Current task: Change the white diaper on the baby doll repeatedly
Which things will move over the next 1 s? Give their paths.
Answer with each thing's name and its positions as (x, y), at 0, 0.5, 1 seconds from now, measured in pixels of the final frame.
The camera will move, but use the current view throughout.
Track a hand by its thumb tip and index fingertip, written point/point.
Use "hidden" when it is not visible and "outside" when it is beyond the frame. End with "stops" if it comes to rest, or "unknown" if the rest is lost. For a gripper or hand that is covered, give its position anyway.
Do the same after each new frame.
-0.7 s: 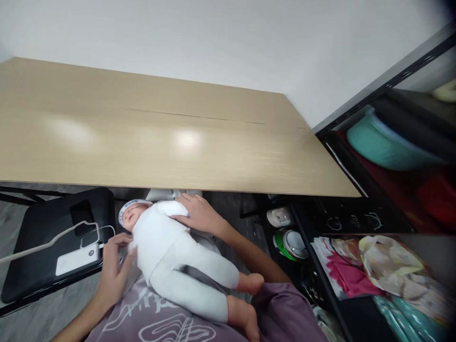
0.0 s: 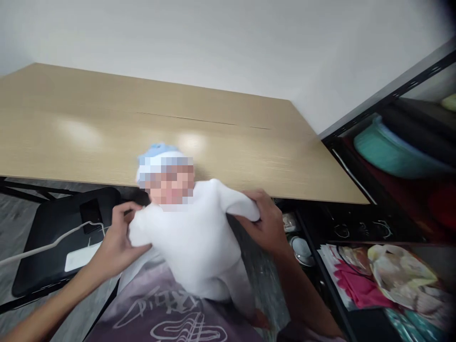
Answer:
baby doll in white clothes: (199, 245) (197, 170) (196, 145)
left hand: (153, 236)/(139, 209) (172, 157)/(165, 152) (172, 134)/(165, 129)
right hand: (232, 209)/(236, 198) (225, 159)/(231, 159) (218, 136)/(224, 136)

